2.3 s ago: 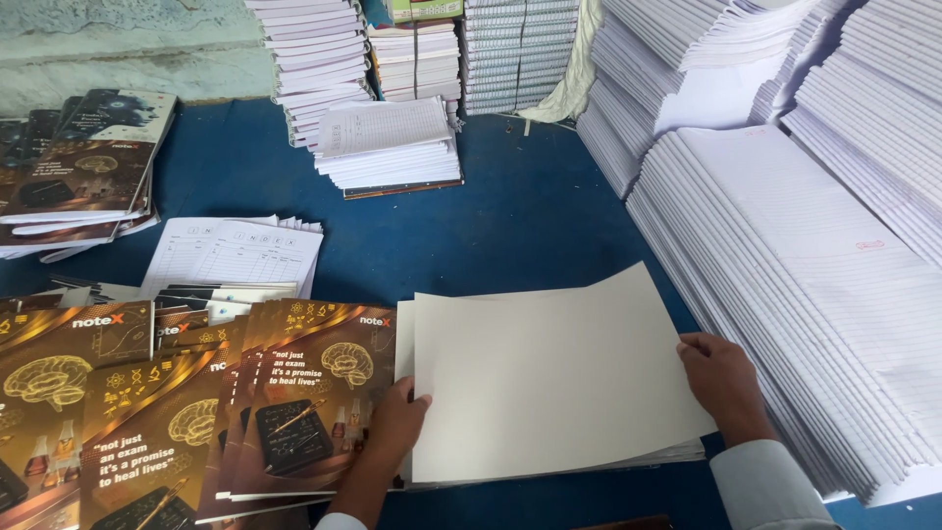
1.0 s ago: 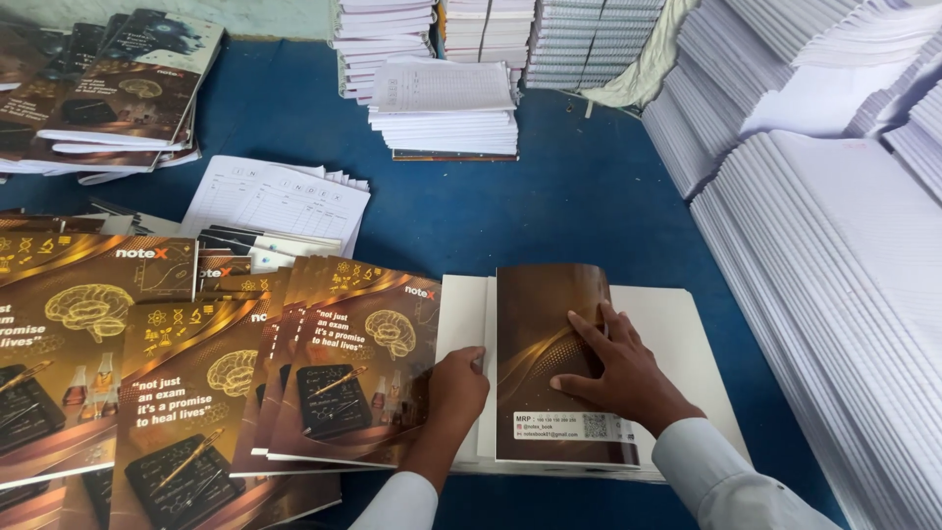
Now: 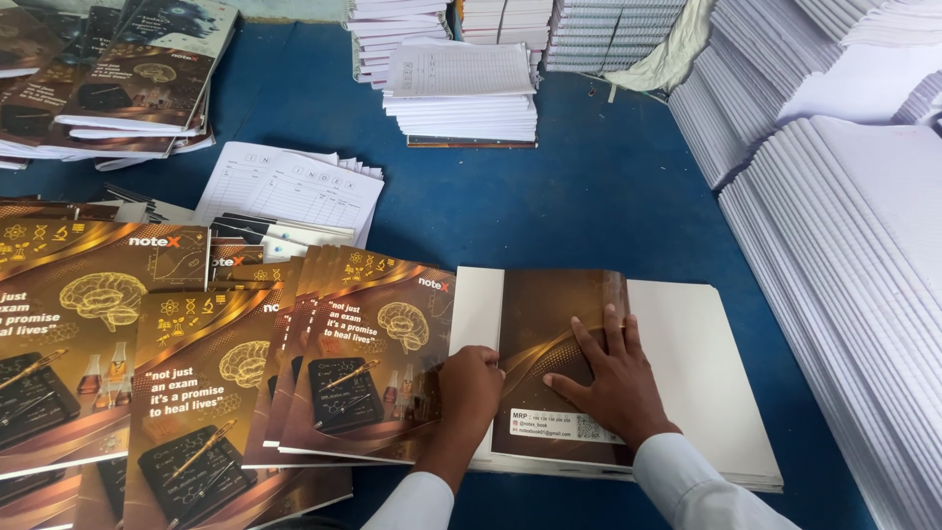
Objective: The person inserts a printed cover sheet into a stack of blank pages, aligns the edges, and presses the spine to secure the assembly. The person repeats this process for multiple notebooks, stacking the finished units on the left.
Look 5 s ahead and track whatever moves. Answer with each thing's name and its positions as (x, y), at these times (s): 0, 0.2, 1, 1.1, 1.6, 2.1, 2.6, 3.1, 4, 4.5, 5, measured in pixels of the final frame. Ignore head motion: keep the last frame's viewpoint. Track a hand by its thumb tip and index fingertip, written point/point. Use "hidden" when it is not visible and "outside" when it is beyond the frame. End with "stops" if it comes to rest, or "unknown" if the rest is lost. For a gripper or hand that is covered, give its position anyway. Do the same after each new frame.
dark wooden creasing block: outside outside outside outside outside (623, 449) (620, 410) (618, 317) (617, 312) (644, 451) outside
left hand: (501, 368)/(496, 354) (496, 365)/(497, 355) (547, 416)/(531, 369) (547, 417)/(531, 375) (547, 419)/(533, 373) (550, 405)/(540, 355) (546, 385)/(566, 350) stops
right hand: (544, 381)/(575, 320) (545, 381)/(576, 323) (571, 360)/(590, 322) (596, 388)/(603, 358) outside (655, 465)/(620, 446) (645, 429)/(621, 393) (638, 327)/(622, 298) (645, 318)/(620, 302) (664, 457)/(643, 447) outside

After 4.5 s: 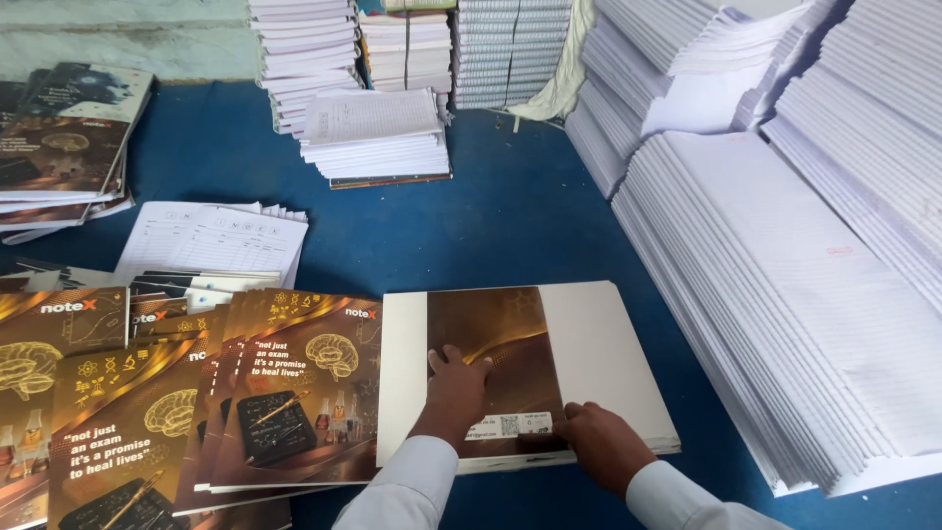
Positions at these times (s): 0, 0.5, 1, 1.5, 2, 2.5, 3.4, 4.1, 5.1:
brown printed notebook cover sheet: (493, 371) (494, 373) (491, 371) (458, 368) (390, 322) (327, 361) (308, 372) stops
brown printed notebook cover sheet: hidden hidden hidden (578, 358) (578, 358) (523, 374) (529, 370) (530, 367) (494, 371)
dark wooden creasing block: (559, 437) (559, 515) (576, 519) stops
left hand: (475, 394)/(490, 358) (474, 396)/(490, 362) (475, 401)/(485, 366) (544, 424)/(494, 352) (392, 382)/(352, 333) (268, 396)/(255, 368) (424, 404)/(410, 377) (414, 381)/(388, 366) (408, 393)/(403, 364)
right hand: (572, 438)/(555, 433) (583, 512)/(582, 509) (552, 411)/(564, 417) (539, 394)/(528, 406) (562, 413)/(578, 375) (588, 440)/(601, 389) (644, 383)/(674, 373) (676, 363)/(674, 360) (552, 348)/(540, 341)

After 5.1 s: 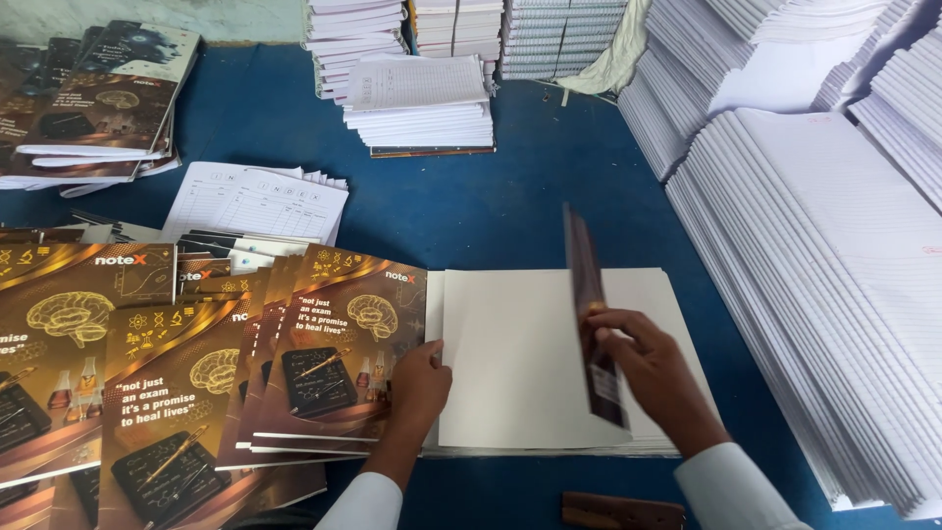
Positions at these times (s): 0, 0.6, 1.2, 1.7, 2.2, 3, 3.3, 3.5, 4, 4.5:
brown printed notebook cover sheet: (545, 353) (510, 349) (498, 355) (497, 354) (502, 350) (510, 360) (510, 359) (510, 358) (508, 353) (506, 349)
dark wooden creasing block: (623, 512) (623, 512) (623, 512) (623, 512) (623, 512) (623, 512) (596, 500) (572, 425) (566, 350) (557, 279)
left hand: (446, 369)/(441, 339) (440, 368)/(441, 355) (448, 370)/(440, 355) (445, 365)/(441, 352) (455, 355)/(456, 348) (489, 395)/(477, 367) (487, 371)/(497, 340) (493, 362)/(500, 344) (485, 374)/(495, 339) (483, 375)/(493, 338)
right hand: (604, 334)/(590, 326) (507, 372)/(547, 303) (492, 372)/(531, 313) (488, 371)/(529, 315) (490, 366)/(534, 316) (604, 514)/(604, 483) (600, 513)/(599, 496) (593, 436)/(571, 417) (587, 354)/(562, 331) (570, 285)/(556, 259)

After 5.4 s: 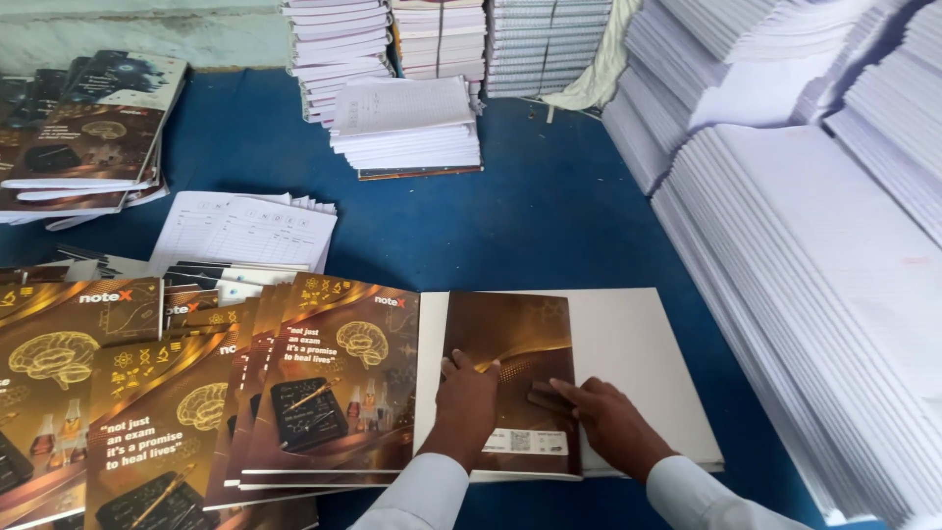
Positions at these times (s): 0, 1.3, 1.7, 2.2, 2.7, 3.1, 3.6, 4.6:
brown printed notebook cover sheet: (509, 381) (507, 383) (492, 368) (386, 332) (193, 347) (158, 361) (141, 369) (141, 369)
dark wooden creasing block: (559, 399) (594, 516) stops
left hand: (483, 386)/(494, 359) (489, 390)/(487, 372) (584, 420)/(523, 354) (348, 339)/(342, 325) (68, 388)/(69, 366) (56, 378)/(26, 372) (348, 346)/(349, 332) (410, 371)/(381, 351)
right hand: (580, 409)/(554, 383) (569, 401)/(575, 399) (585, 365)/(552, 378) (568, 363)/(548, 390) (586, 363)/(575, 387) (634, 382)/(659, 380) (660, 402)/(697, 412) (583, 394)/(642, 370)

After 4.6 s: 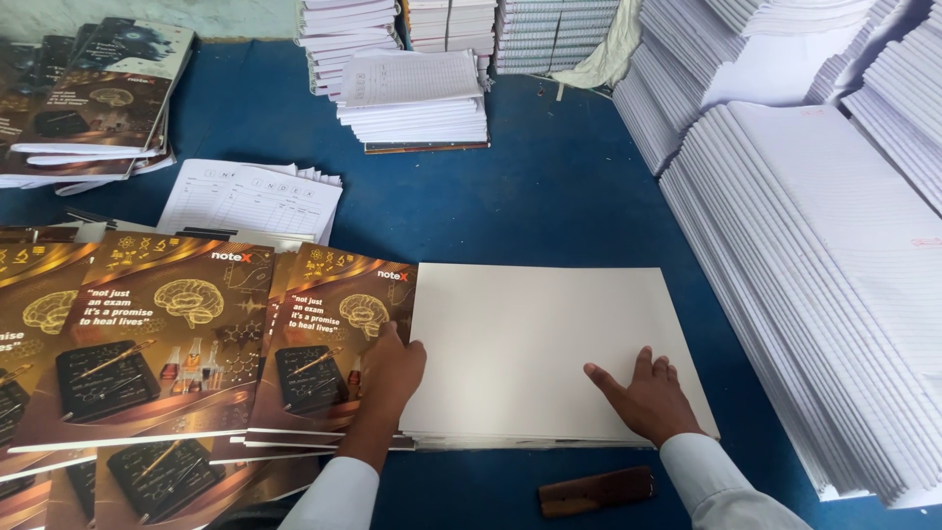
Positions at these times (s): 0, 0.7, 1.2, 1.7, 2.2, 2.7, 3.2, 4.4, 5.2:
brown printed notebook cover sheet: (548, 353) (547, 344) (574, 347) (538, 345) (523, 331) (507, 341) (500, 344) (502, 346) (509, 352)
left hand: (416, 345)/(388, 325) (429, 338)/(431, 337) (439, 341)/(437, 334) (448, 350)/(442, 323) (440, 352)/(437, 331) (441, 346)/(443, 336) (442, 346)/(443, 336) (458, 344)/(458, 340) (492, 386)/(481, 348)
right hand: (587, 371)/(647, 350) (660, 350)/(709, 360) (716, 333)/(720, 335) (592, 324)/(574, 320) (529, 337)/(539, 291) (499, 349)/(528, 294) (491, 351)/(520, 298) (491, 351)/(522, 307) (588, 492)/(586, 470)

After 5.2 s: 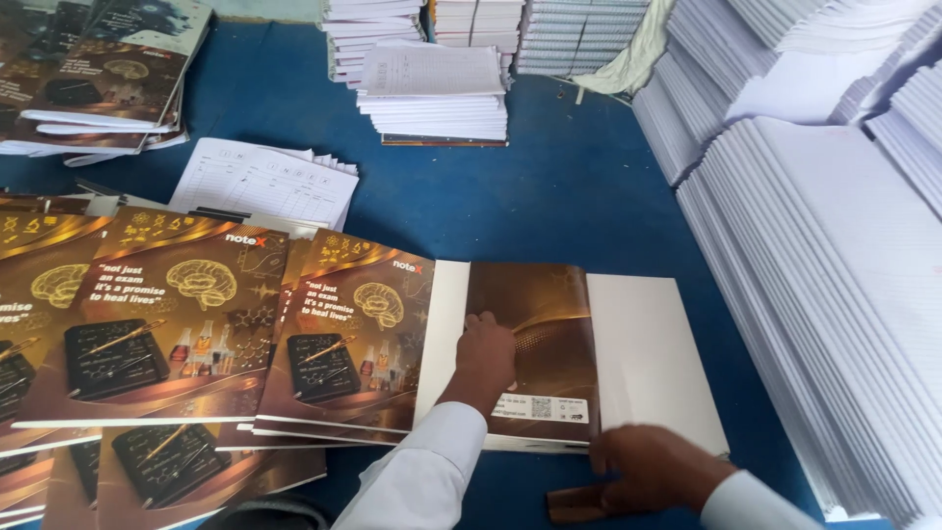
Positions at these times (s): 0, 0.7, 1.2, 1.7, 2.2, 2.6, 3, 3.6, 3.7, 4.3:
brown printed notebook cover sheet: (530, 350) (529, 347) (530, 344) (530, 345) (533, 345) (535, 342) (536, 348) (536, 345) (537, 344) (520, 316)
dark wooden creasing block: (592, 502) (566, 410) (572, 352) (575, 280) (575, 282) (579, 386) (580, 447) (605, 496) stops
left hand: (510, 383)/(499, 344) (511, 347)/(524, 331) (510, 357)/(525, 328) (502, 361)/(524, 325) (509, 355)/(525, 327) (519, 345)/(528, 324) (521, 348)/(530, 329) (517, 352)/(523, 326) (514, 357)/(518, 330) (588, 337)/(553, 282)
right hand: (607, 495)/(605, 473) (591, 419)/(558, 382) (591, 367)/(571, 334) (591, 288)/(578, 256) (591, 291)/(576, 258) (598, 407)/(569, 366) (611, 452)/(567, 424) (595, 386)/(614, 369) (595, 378)/(608, 369) (643, 316)/(581, 337)

